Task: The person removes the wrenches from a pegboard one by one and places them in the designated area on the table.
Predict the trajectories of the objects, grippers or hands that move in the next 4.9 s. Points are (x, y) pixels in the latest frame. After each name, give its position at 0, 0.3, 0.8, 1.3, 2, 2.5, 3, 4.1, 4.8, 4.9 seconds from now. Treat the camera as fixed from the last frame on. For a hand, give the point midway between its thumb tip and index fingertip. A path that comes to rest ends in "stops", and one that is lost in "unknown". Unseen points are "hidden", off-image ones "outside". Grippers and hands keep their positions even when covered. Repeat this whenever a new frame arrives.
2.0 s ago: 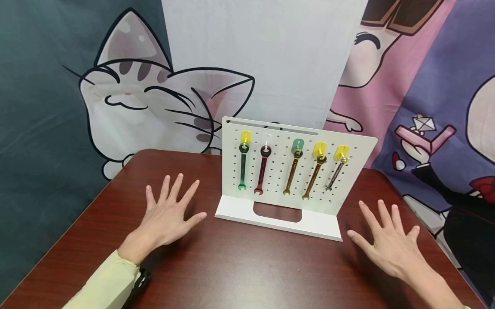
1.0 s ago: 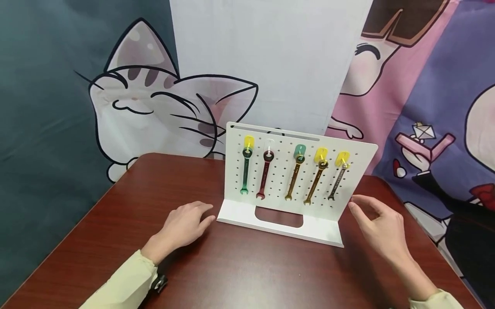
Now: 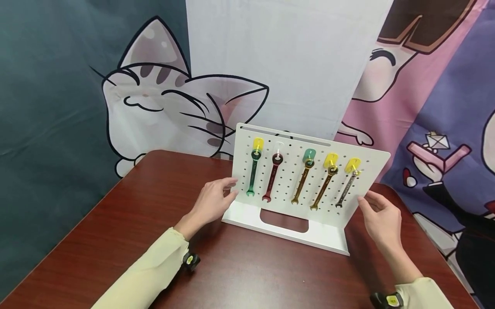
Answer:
green wrench: (253, 174) (253, 174) (253, 174) (253, 171) (250, 176) (250, 181) (251, 181) (232, 190) (208, 198) (204, 199)
left hand: (237, 186) (243, 182) (251, 175) (253, 169) (253, 171) (253, 177) (254, 176) (236, 181) (212, 189) (208, 190)

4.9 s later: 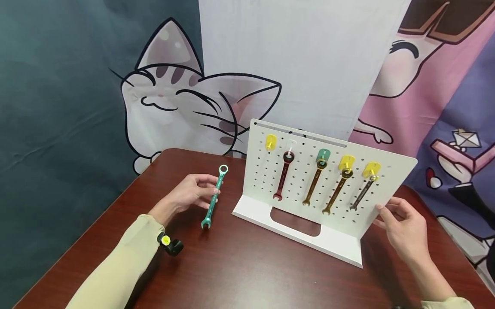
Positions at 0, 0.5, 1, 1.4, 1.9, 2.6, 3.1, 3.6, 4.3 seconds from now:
green wrench: (215, 197) (192, 200) (177, 201) (169, 203) (161, 204) (152, 205) (153, 206) stops
left hand: (219, 188) (196, 191) (180, 193) (171, 194) (163, 195) (155, 197) (155, 200) stops

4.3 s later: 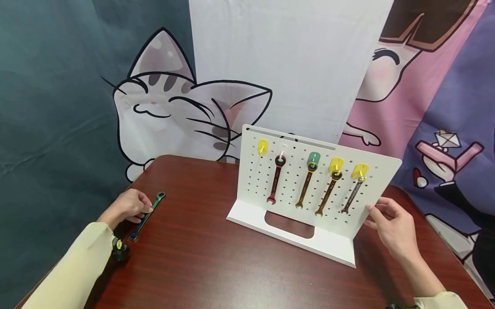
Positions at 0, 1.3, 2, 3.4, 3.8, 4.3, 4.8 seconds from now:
left hand: (147, 210) (185, 189) (209, 191) (240, 190) (248, 188) (260, 182) (267, 181)

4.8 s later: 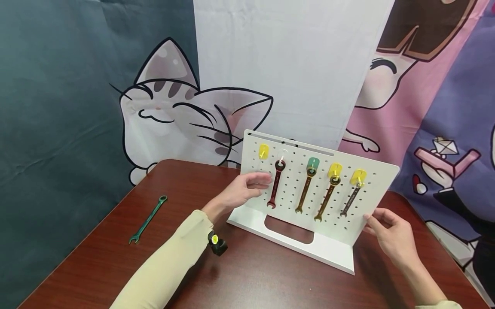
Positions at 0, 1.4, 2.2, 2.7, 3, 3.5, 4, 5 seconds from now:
red wrench: (276, 185) (274, 188) (272, 192) (272, 195) (271, 196) (271, 196) (265, 195) (240, 203)
left hand: (267, 185) (278, 186) (277, 187) (277, 188) (276, 189) (276, 187) (271, 186) (243, 195)

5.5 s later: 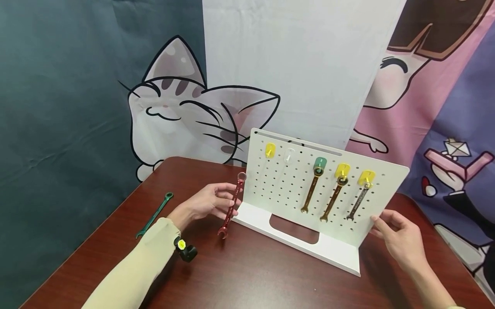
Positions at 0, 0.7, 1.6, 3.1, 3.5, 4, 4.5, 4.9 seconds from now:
red wrench: (233, 205) (217, 209) (207, 212) (176, 216) (171, 216) (168, 215) stops
left hand: (236, 197) (220, 201) (209, 203) (180, 207) (174, 206) (171, 207) stops

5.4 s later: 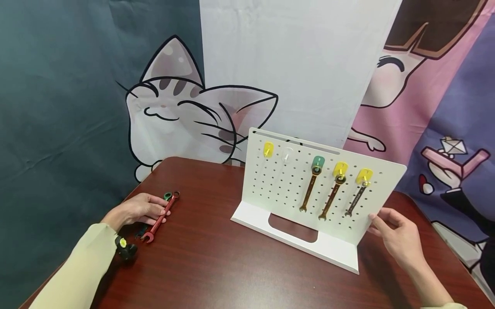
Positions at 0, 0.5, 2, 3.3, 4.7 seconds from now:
left hand: (165, 210) (163, 211) (169, 199) (210, 191) (234, 190)

